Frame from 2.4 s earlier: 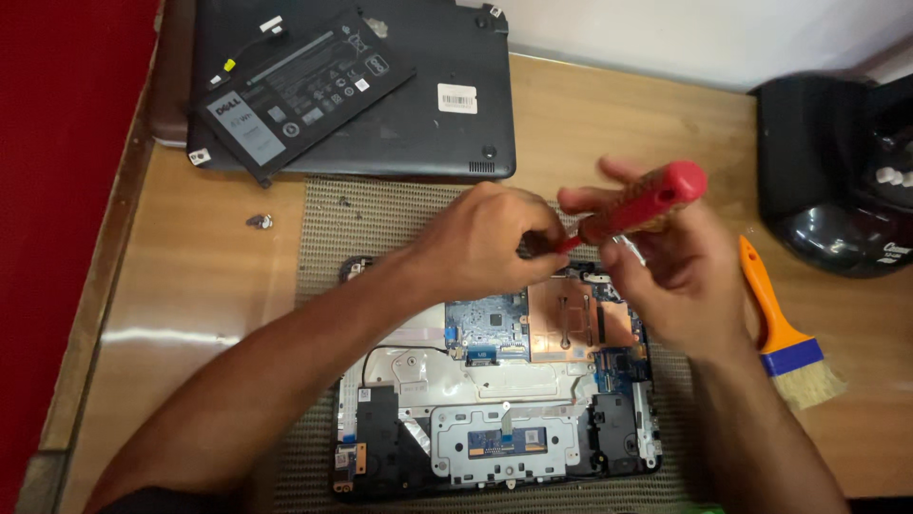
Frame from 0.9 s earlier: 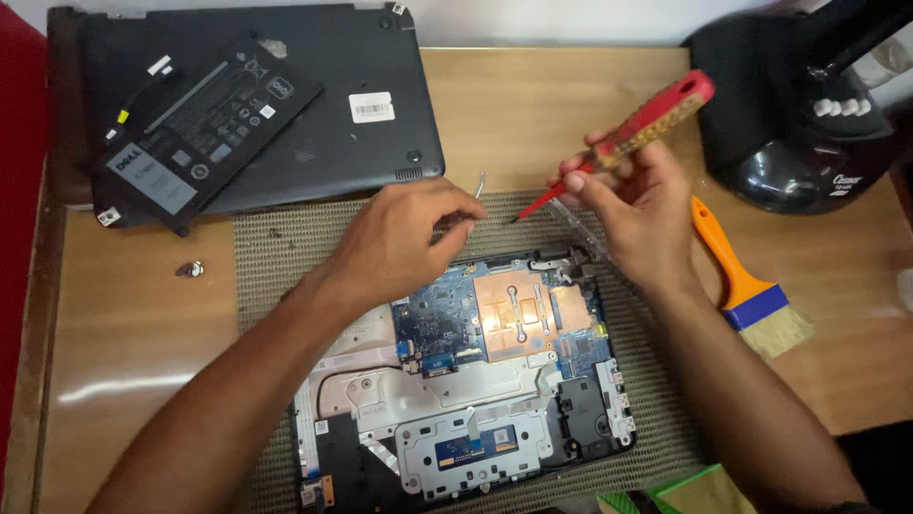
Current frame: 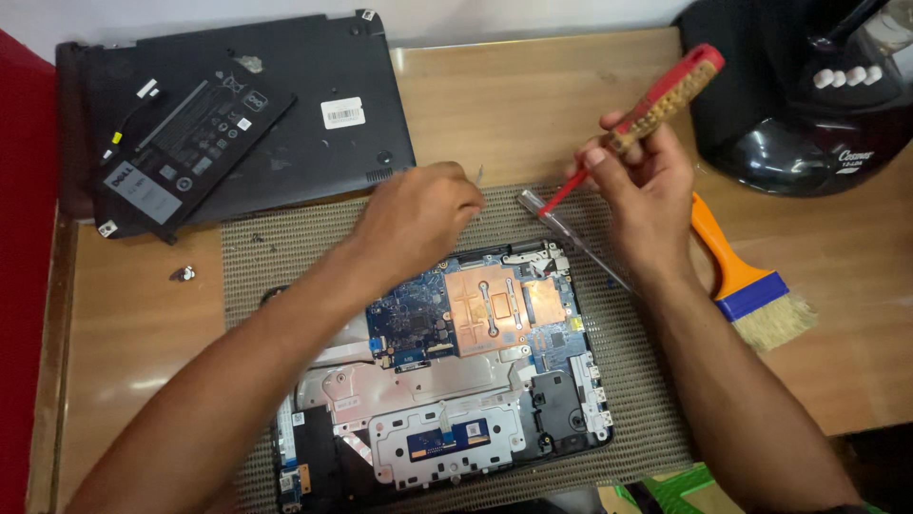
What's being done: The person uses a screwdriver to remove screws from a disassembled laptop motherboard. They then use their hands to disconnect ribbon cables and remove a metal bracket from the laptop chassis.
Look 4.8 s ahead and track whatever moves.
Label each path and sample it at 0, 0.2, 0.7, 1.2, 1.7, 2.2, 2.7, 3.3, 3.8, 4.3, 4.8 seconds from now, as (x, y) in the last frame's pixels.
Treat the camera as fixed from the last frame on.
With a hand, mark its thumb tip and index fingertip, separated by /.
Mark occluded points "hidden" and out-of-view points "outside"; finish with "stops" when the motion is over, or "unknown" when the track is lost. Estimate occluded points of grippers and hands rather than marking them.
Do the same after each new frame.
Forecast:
red screwdriver with patterned grip: (631, 130) (625, 125) (544, 216) (512, 241) (498, 240) (515, 229) (512, 254) (513, 272) (559, 173) (609, 176) (572, 178)
small silver metal bracket: (478, 177) (472, 185) (487, 247) (471, 260) (465, 264) (473, 260) stops
left hand: (475, 209)/(474, 212) (461, 211)/(466, 211) (471, 259)/(476, 247) (448, 261)/(458, 241) (434, 266)/(449, 262) (452, 262)/(452, 271) (455, 264)/(453, 272) (464, 278)/(462, 271) (432, 259)/(456, 272) (438, 275)/(468, 267) (435, 269)/(454, 272)
right hand: (587, 152)/(604, 119) (595, 146)/(603, 117) (503, 245)/(507, 227) (507, 262)/(499, 250) (502, 263)/(496, 251) (512, 258)/(505, 242) (519, 274)/(509, 261) (523, 276)/(503, 258) (538, 207)/(537, 180) (568, 191)/(587, 153) (522, 203)/(541, 166)

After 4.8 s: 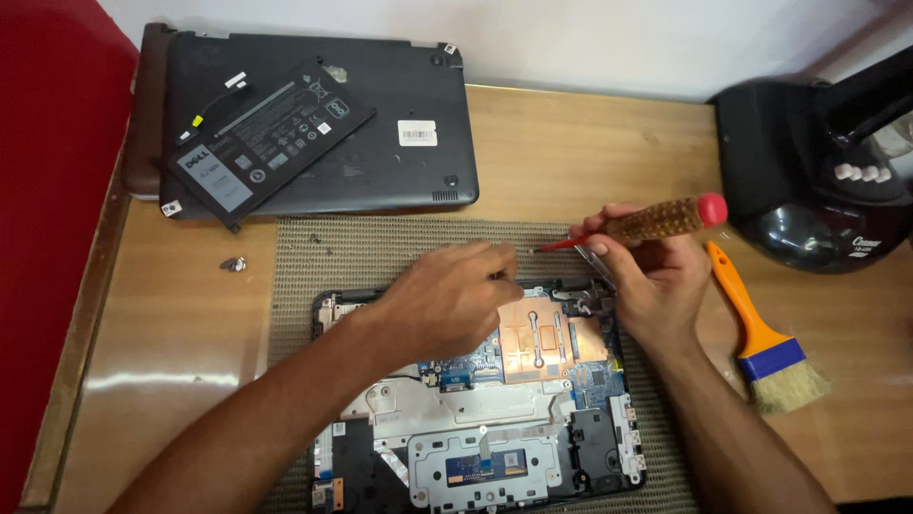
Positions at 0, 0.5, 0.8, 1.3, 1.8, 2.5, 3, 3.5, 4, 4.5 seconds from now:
red screwdriver with patterned grip: (635, 227) (649, 230) (661, 237) (672, 263) (672, 268) (670, 273) (676, 256) (659, 256) stops
left hand: (492, 294)/(504, 300) (497, 289)/(510, 293) (501, 284)/(513, 290) (522, 290)/(525, 276) (520, 286)/(517, 284) (520, 291)/(519, 274) (522, 298)/(527, 299) stops
right hand: (583, 243)/(605, 211) (597, 241)/(617, 210) (604, 249)/(624, 218) (627, 281)/(639, 243) (626, 285)/(638, 246) (627, 285)/(635, 245) (631, 269)/(638, 238) (606, 271)/(615, 240) stops

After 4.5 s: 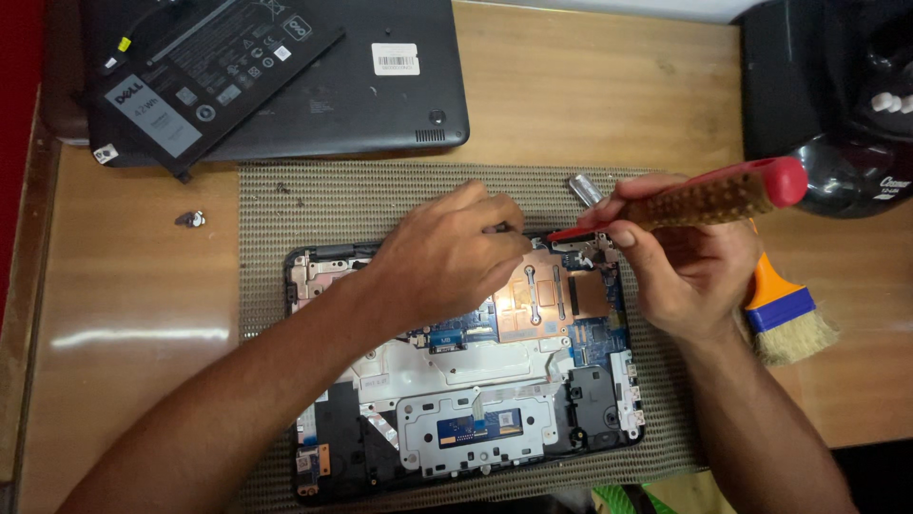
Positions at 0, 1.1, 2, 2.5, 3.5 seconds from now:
red screwdriver with patterned grip: (673, 206) (643, 152) (650, 169) (655, 127) (368, 89)
left hand: (517, 253)/(521, 250) (645, 191)/(642, 75) (592, 169)/(604, 74) (434, 231)/(436, 176) (255, 217)/(266, 250)
right hand: (614, 221)/(624, 189) (577, 193)/(605, 185) (604, 206)/(622, 185) (595, 166)/(605, 114) (341, 135)/(338, 97)

